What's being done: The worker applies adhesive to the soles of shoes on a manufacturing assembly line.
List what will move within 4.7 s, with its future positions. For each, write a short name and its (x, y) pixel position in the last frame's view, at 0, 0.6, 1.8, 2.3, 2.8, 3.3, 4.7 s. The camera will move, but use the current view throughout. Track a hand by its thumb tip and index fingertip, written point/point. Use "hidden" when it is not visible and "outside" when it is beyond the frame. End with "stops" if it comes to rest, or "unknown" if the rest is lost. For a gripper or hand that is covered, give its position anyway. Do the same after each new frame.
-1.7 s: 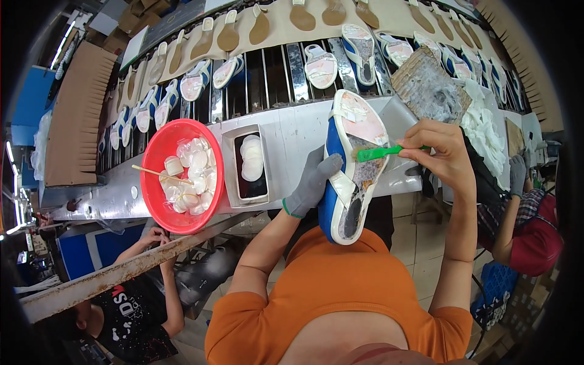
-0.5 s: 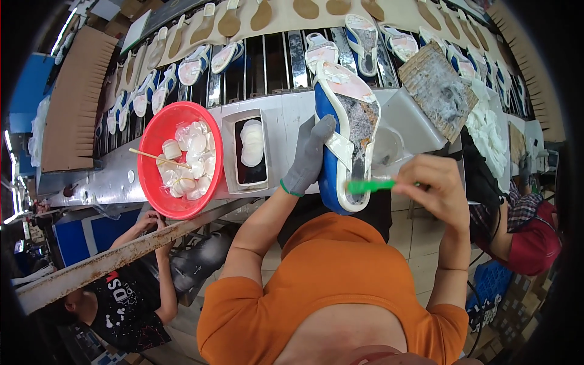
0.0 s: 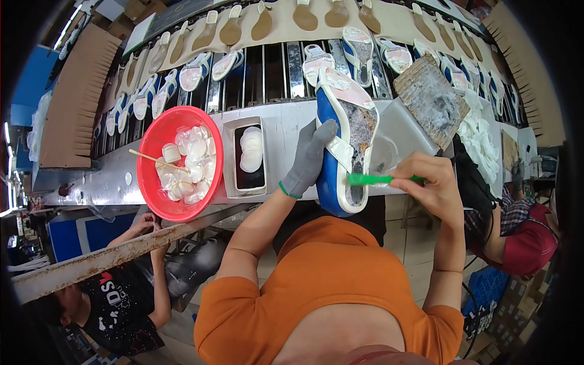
green-handled brush: (380, 180) (385, 161) (365, 180) (358, 213) (373, 128) (379, 85) (481, 83)
blue and white wedge sandal: (347, 140) (349, 134) (335, 129) (314, 124) (329, 125) (343, 136) (303, 142)
left hand: (330, 121)/(342, 121) (332, 114)/(342, 111) (302, 103)/(328, 98) (272, 113)/(301, 94) (298, 120)/(310, 108) (317, 140)/(325, 116) (304, 129)/(297, 124)
right hand: (395, 180)/(400, 173) (398, 171)/(402, 164) (384, 197)/(389, 185) (382, 198)/(385, 185) (392, 143)/(397, 137) (397, 102)/(404, 98) (469, 93)/(480, 91)

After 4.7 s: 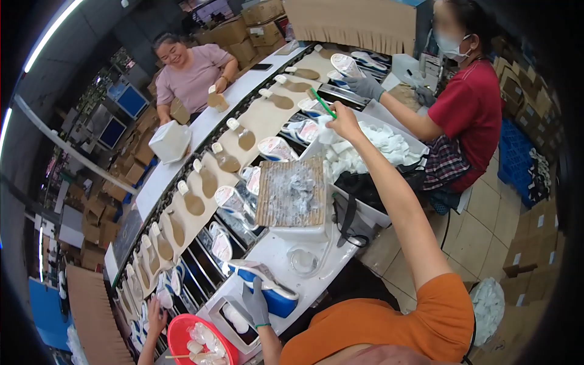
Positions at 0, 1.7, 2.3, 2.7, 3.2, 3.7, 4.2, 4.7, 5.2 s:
green-handled brush: (324, 105) (268, 182) (279, 271) (266, 262) (279, 277) (288, 301) (248, 235) (299, 174) (332, 155)
blue and white wedge sandal: (265, 286) (245, 286) (273, 274) (279, 278) (277, 278) (261, 280) (268, 277) (174, 282) (192, 261)
white fabric strip: hidden (276, 242) (300, 310) (287, 297) (298, 292) (271, 280) (277, 283) hidden hidden
left hand: (256, 279)/(253, 277) (280, 268)/(277, 263) (257, 276)/(257, 263) (262, 284)/(262, 262) (259, 284)/(261, 265) (244, 286)/(247, 270) (244, 280)/(246, 264) (174, 269)/(167, 274) (199, 249)/(199, 249)
right hand: (326, 126)/(330, 111) (271, 215)/(274, 211) (288, 296)/(289, 291) (278, 280)/(276, 273) (279, 283)/(266, 271) (304, 295)/(287, 292) (266, 236)/(257, 230) (309, 192)/(299, 186) (339, 171)/(329, 167)

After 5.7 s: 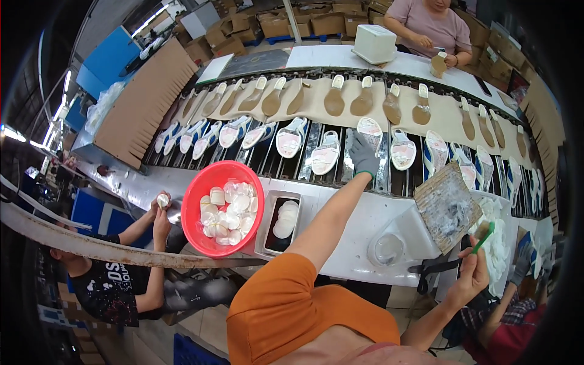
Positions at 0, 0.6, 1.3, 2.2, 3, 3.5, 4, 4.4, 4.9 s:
green-handled brush: (482, 239) (407, 264) (394, 259) (254, 133) (289, 137) (313, 144) (315, 157) (336, 148) (399, 174)
blue and white wedge sandal: (369, 141) (364, 161) (338, 236) (338, 236) (338, 236) (338, 236) (338, 236) (341, 236) (347, 217)
left hand: (377, 156)/(353, 131) (370, 159)/(336, 129) (278, 161)/(279, 155) (246, 161)/(254, 150) (261, 169)/(269, 157) (276, 173)/(288, 169) (280, 171)/(303, 161) (347, 205)/(331, 183) (341, 216)/(346, 189)
right hand: (469, 253)/(471, 239) (410, 278)/(414, 271) (398, 269)/(400, 265) (263, 134)/(264, 132) (299, 141)/(300, 138) (323, 150)/(324, 146) (327, 162)/(327, 159) (347, 164)/(348, 160) (376, 193)/(384, 171)

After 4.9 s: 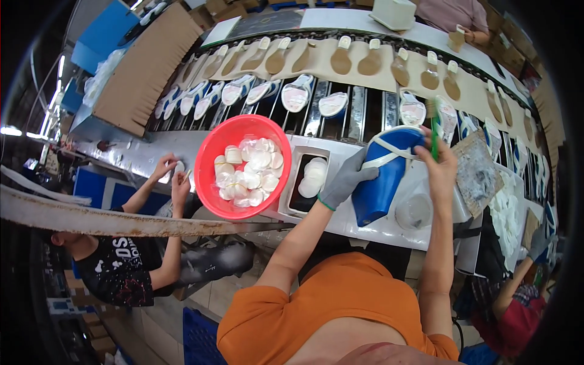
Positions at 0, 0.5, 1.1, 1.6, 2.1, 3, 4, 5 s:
green-handled brush: (435, 135) (397, 162) (420, 227) (402, 220) (391, 201) (398, 188) (379, 213) (379, 218)
blue and white wedge sandal: (385, 173) (376, 170) (351, 212) (359, 216) (360, 218) (358, 216) (356, 218) (362, 217)
left hand: (379, 172)/(378, 147) (388, 192)/(383, 160) (368, 231)/(367, 201) (369, 237)/(371, 210) (366, 237)/(370, 211) (362, 233)/(368, 210) (357, 238)/(365, 217) (351, 228)/(366, 211)
right hand: (413, 151)/(420, 130) (395, 200)/(402, 178) (426, 240)/(429, 235) (408, 228)/(406, 224) (396, 216)/(397, 214) (403, 201)/(405, 199) (389, 224)/(389, 224) (390, 229)/(392, 222)

